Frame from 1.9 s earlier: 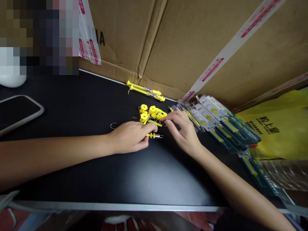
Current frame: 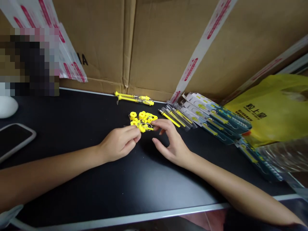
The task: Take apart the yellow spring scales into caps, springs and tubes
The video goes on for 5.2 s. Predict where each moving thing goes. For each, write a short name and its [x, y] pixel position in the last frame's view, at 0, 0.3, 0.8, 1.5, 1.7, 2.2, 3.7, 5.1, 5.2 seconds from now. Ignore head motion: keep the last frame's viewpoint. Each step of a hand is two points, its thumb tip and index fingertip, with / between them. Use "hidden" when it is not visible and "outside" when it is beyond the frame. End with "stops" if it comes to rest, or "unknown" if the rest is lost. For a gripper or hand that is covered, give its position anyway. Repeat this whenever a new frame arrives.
yellow scale rod with spring: [134, 133] [136, 143] [134, 140] [132, 138] [135, 138] [136, 143] [137, 150] stops
metal scale hook: hidden hidden [150, 130] [145, 138] [146, 139] [147, 139] [144, 157] stops
round yellow end cap: [142, 129] [146, 141] [143, 134] [138, 135] hidden hidden hidden hidden hidden
left hand: [133, 137]/[135, 144] [135, 146]/[136, 153] [136, 146]/[134, 149] [142, 140]/[140, 133] [140, 140]/[141, 140] [146, 158]/[138, 144] [147, 166]/[138, 152] stops
right hand: [155, 140]/[151, 125] [157, 143]/[145, 129] [155, 137]/[150, 140] [146, 149]/[147, 149] [146, 150]/[147, 149] [144, 154]/[144, 154] [148, 146]/[151, 154] [148, 148]/[149, 153] [147, 149]/[150, 153]

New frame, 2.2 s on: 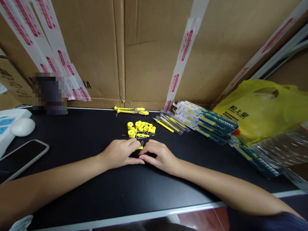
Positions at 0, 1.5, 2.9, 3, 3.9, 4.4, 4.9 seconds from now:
yellow scale rod with spring: [133, 149] [134, 155] [134, 155] [134, 155] [135, 154] [134, 156] [134, 151]
metal scale hook: [143, 145] [141, 160] [141, 160] [140, 160] [143, 159] [146, 146] [148, 141]
left hand: [143, 162]/[136, 151] [144, 168]/[136, 157] [144, 166]/[136, 158] [144, 166]/[137, 157] [143, 163]/[134, 154] [143, 159]/[133, 154] [140, 153]/[134, 152]
right hand: [140, 158]/[141, 158] [143, 150]/[146, 157] [142, 151]/[145, 156] [142, 152]/[145, 157] [143, 147]/[148, 155] [149, 135]/[151, 142] [148, 136]/[154, 135]

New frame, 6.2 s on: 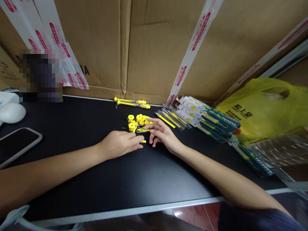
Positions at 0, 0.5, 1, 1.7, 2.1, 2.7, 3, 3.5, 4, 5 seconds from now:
yellow scale rod with spring: [136, 141] [137, 140] [138, 141] [143, 126] [146, 138] [142, 132] [141, 126] [136, 117] [130, 108] [143, 130]
round yellow end cap: hidden [137, 140] [137, 142] [138, 127] [142, 137] [149, 135] [154, 128] stops
left hand: [141, 146]/[141, 140] [141, 145]/[140, 137] [142, 146]/[143, 136] [135, 130]/[134, 125] [140, 139]/[138, 136] [137, 133]/[135, 130] [132, 129]/[130, 124] [128, 122]/[124, 118] [128, 121]/[122, 120] [137, 135]/[138, 133]
right hand: [150, 131]/[148, 121] [151, 131]/[147, 132] [143, 143]/[144, 146] [159, 122]/[158, 128] [143, 146]/[143, 136] [147, 139]/[150, 136] [153, 130]/[154, 127] [153, 130]/[159, 130] [162, 122]/[164, 121] [157, 127]/[155, 115]

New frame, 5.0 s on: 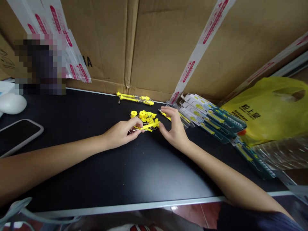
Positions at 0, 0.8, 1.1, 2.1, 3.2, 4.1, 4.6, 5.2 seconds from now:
yellow scale rod with spring: [146, 126] [166, 117] stops
yellow spring scale with clear tube: [137, 100] [137, 100] [137, 100] [137, 100] [137, 99] [130, 129] [128, 130] [127, 132]
left hand: [140, 132]/[141, 129] [132, 117]/[132, 106] [126, 111]/[126, 102] [133, 116]/[129, 125] [142, 102]/[144, 100] [139, 132]/[146, 126] [138, 134]/[146, 127] [138, 136]/[143, 128]
right hand: [161, 124]/[160, 111] [167, 118]/[169, 120] [167, 119]/[170, 120] [154, 125]/[153, 121] [155, 125]/[153, 125] [156, 124]/[153, 124] [153, 131]/[154, 136] [152, 132]/[155, 140]

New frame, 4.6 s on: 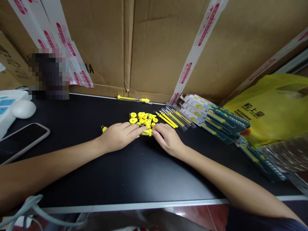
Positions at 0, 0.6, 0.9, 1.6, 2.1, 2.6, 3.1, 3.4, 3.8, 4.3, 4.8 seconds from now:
left hand: [137, 135]/[145, 128] [137, 137]/[143, 129] [138, 137]/[141, 127] [137, 135]/[139, 128] [137, 137]/[141, 129] [137, 137]/[138, 131] [138, 138]/[139, 132] stops
right hand: [152, 132]/[153, 137] [151, 133]/[154, 141] [153, 131]/[152, 141] [153, 131]/[148, 135] [149, 135]/[153, 141] [149, 137]/[151, 140] [149, 138]/[152, 141] [149, 142]/[152, 141] [149, 137]/[153, 144] [148, 141]/[154, 144] [148, 146]/[152, 140]

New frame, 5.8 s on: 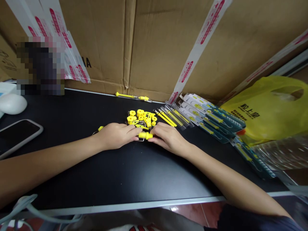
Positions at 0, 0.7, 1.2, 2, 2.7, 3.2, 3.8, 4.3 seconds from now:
right hand: [149, 141]/[153, 139] [149, 137]/[151, 139] [148, 141]/[151, 134] [148, 140]/[151, 134] [150, 138]/[151, 134] [150, 137]/[150, 135] [149, 137]/[152, 135] [149, 140]/[150, 132]

